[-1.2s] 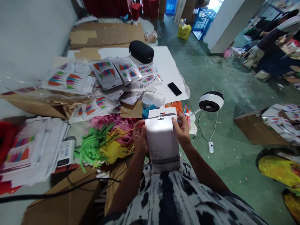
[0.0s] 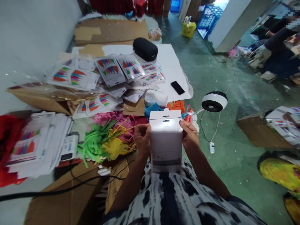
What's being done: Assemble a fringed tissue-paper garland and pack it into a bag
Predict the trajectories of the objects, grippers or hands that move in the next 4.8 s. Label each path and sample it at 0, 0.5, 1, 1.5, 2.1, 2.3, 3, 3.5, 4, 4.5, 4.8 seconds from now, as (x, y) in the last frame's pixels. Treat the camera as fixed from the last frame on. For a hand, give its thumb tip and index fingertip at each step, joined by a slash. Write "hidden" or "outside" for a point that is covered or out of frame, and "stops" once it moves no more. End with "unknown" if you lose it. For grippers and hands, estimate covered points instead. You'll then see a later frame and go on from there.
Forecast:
white printed card package: (166, 141) (164, 140) (160, 135) (160, 136) (164, 143) (165, 146) (167, 150) (172, 149) (174, 150) (174, 151) (173, 153)
left hand: (150, 126)/(148, 127) (147, 125)/(144, 121) (141, 121)/(139, 120) (139, 124)/(136, 125) (147, 126)/(145, 124) (151, 126)/(152, 121) (159, 126)/(156, 123) (166, 121)/(167, 118) (174, 139)/(172, 127) (173, 138)/(172, 128) (172, 137)/(171, 129)
right hand: (181, 122)/(182, 121) (179, 122)/(180, 119) (173, 127)/(173, 122) (173, 131)/(175, 128) (178, 127)/(178, 123) (176, 125)/(173, 121) (171, 128)/(170, 123) (172, 132)/(170, 127) (173, 128)/(172, 126) (173, 129)/(171, 126) (172, 133)/(170, 128)

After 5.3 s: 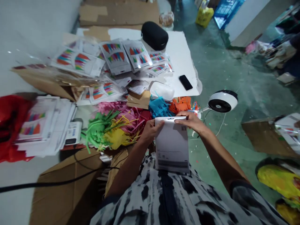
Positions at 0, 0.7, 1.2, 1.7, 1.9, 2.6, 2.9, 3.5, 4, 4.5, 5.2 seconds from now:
white printed card package: (172, 144) (168, 124) (168, 120) (168, 131) stops
tan glossy sticker sheet: (138, 100) (138, 100) (139, 101) (142, 105) (153, 106) (169, 113) (172, 113) (173, 118) (172, 118) (174, 123) (173, 126)
left hand: (167, 122)/(167, 123) (145, 101)/(143, 102) (129, 100)/(127, 101) (129, 105)/(125, 108) (139, 106)/(135, 103) (162, 104)/(156, 109) (163, 103)/(151, 111) (165, 106)/(159, 101) (165, 106)/(158, 106) (167, 110)/(163, 108) (165, 104)/(165, 115)
right hand: (175, 122)/(176, 122) (169, 104)/(170, 107) (167, 106)/(166, 102) (157, 99)/(155, 100) (166, 100)/(165, 102) (192, 107)/(186, 116) (194, 107)/(190, 115) (194, 108)/(193, 110) (196, 110)/(194, 115) (190, 113)/(188, 115) (187, 119)/(185, 118)

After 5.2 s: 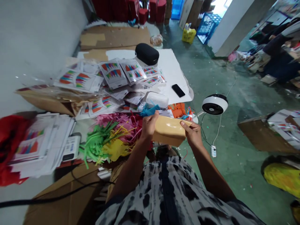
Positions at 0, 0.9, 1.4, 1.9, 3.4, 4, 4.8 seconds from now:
left hand: (159, 111)/(161, 121) (156, 114)/(158, 121) (165, 120)/(166, 123) (165, 120)/(167, 123) (166, 117)/(162, 128) (166, 117)/(160, 129) (168, 118)/(164, 127)
right hand: (181, 123)/(180, 123) (181, 122)/(180, 121) (179, 119)/(179, 111) (169, 121)/(166, 118) (170, 122)/(166, 120) (169, 122)/(167, 118) (170, 121)/(170, 121)

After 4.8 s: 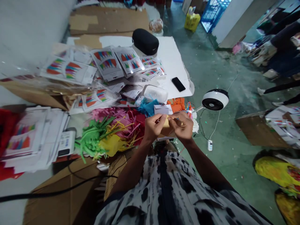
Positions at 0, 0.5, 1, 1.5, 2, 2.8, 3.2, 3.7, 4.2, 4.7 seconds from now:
white printed card package: (163, 111) (163, 111) (163, 111) (163, 111) (163, 111) (163, 111) (163, 111) (163, 111) (163, 111) (164, 118)
tan glossy sticker sheet: (166, 127) (166, 128) (168, 129) (165, 128) (164, 126) (168, 122) (164, 130) (163, 135) (153, 130) (126, 120)
left hand: (166, 115)/(162, 125) (160, 110)/(162, 117) (161, 110)/(157, 120) (162, 113)/(160, 114) (156, 112)/(155, 114) (158, 117)/(161, 115) (157, 113)/(158, 117) (162, 115)/(161, 123) (145, 110)/(145, 117) (146, 104)/(145, 107)
right hand: (169, 118)/(168, 118) (173, 121)/(175, 121) (173, 121)/(175, 121) (177, 119)/(177, 117) (179, 115)/(179, 119) (176, 116)/(175, 117) (176, 118)/(177, 110) (166, 117)/(163, 114) (162, 124)/(158, 124) (171, 111)/(172, 112)

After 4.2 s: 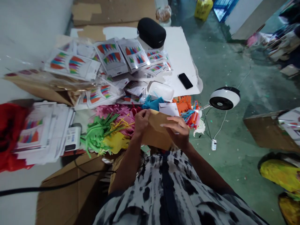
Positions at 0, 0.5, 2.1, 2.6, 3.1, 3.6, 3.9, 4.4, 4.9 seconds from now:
white printed card package: (169, 111) (170, 118) (176, 119) (177, 120) (176, 120) (175, 106) (182, 105) (193, 113) (189, 113)
tan glossy sticker sheet: (157, 129) (129, 118) stops
left hand: (150, 110)/(150, 116) (150, 102)/(149, 105) (169, 105)/(168, 111) (168, 107)/(168, 113) (168, 106)/(171, 107) (166, 109)/(164, 109) (170, 109)/(165, 106) (174, 117)/(165, 113) (174, 114)/(177, 101)
right hand: (168, 126)/(164, 125) (177, 111)/(178, 111) (177, 111)/(176, 111) (177, 112)/(181, 102) (181, 109)/(181, 111) (183, 110)/(177, 115) (185, 113)/(183, 111) (186, 120)/(184, 122) (202, 115)/(203, 112)

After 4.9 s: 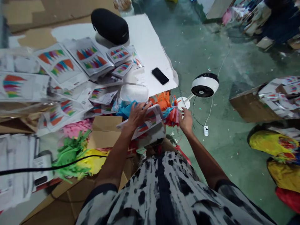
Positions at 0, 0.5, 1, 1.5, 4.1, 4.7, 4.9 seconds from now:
white printed card package: (148, 124) (144, 113) (144, 113) (144, 113) (162, 109) (158, 112) (159, 112)
multicolored fringed tissue bundle: (172, 114) (172, 114) (161, 107) (154, 112) hidden hidden hidden
left hand: (150, 117)/(150, 103) (160, 118)/(160, 114) unknown
right hand: (180, 112)/(181, 108) (178, 109)/(170, 107) (170, 112)/(166, 112) (163, 118)/(161, 117) (170, 122)/(164, 119) (172, 120)/(168, 121) (170, 118)/(167, 118)

